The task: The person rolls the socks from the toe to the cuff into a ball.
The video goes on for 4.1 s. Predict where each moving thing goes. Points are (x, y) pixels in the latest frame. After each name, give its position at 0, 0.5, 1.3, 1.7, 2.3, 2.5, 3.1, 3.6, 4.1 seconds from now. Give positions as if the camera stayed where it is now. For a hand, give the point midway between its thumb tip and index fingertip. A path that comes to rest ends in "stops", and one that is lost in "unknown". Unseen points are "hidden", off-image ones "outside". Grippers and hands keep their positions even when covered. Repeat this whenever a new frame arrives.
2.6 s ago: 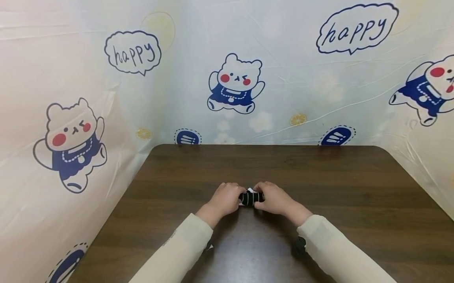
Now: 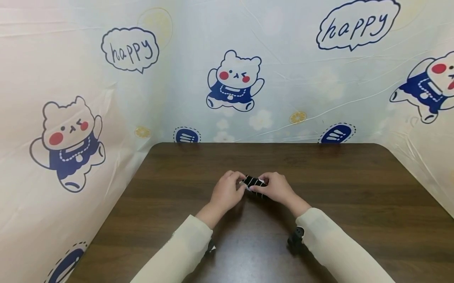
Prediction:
black and white rolled pair of socks: (254, 184) (254, 175) (252, 172) (248, 171) (245, 176) (244, 177) (245, 178) (247, 181) (248, 182)
left hand: (239, 183) (241, 181) (244, 174) (244, 172) (244, 180) (243, 180) (243, 182) stops
right hand: (248, 185) (249, 177) (248, 175) (244, 180) (243, 184) (243, 184) (242, 186) (245, 185) (247, 184)

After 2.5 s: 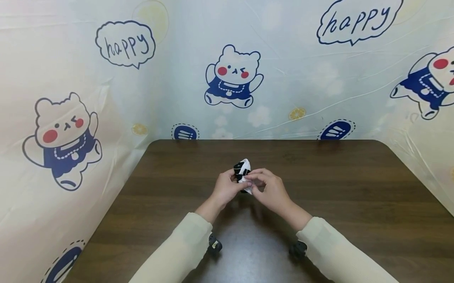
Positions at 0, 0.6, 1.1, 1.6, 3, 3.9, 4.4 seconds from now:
black and white rolled pair of socks: (243, 175) (244, 176) (246, 179) (246, 180) (249, 185) (249, 183) (252, 185)
right hand: (242, 182) (240, 184) (244, 183) (246, 182) (246, 184) (252, 179) (252, 184)

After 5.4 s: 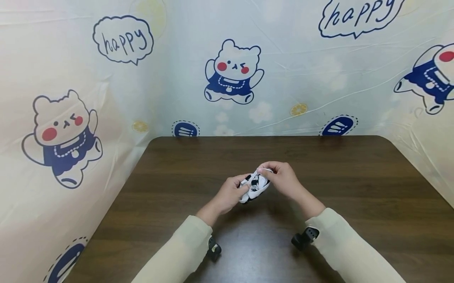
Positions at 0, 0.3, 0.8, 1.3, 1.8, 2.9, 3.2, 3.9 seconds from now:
black and white rolled pair of socks: (255, 186) (254, 186) (255, 188) (255, 184) (259, 182) (257, 183) (250, 174) (249, 171)
left hand: (246, 182) (246, 185) (249, 183) (247, 176) (244, 176) (249, 178) (242, 174) (242, 174)
right hand: (252, 171) (251, 170) (250, 172) (251, 172) (252, 169) (253, 169) (252, 177) (249, 181)

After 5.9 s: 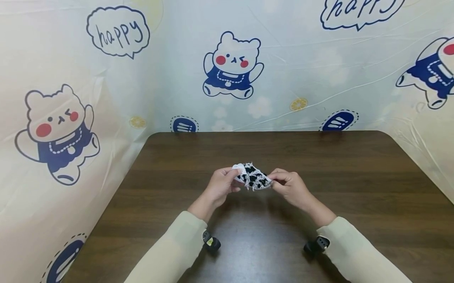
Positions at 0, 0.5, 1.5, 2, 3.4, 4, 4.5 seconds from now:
black and white rolled pair of socks: (252, 177) (249, 179) (252, 184) (252, 182) (254, 176) (256, 165) (258, 169)
left hand: (237, 173) (241, 167) (245, 169) (244, 166) (249, 170) (246, 161) (248, 169)
right hand: (261, 183) (255, 190) (260, 197) (256, 194) (255, 180) (254, 167) (257, 171)

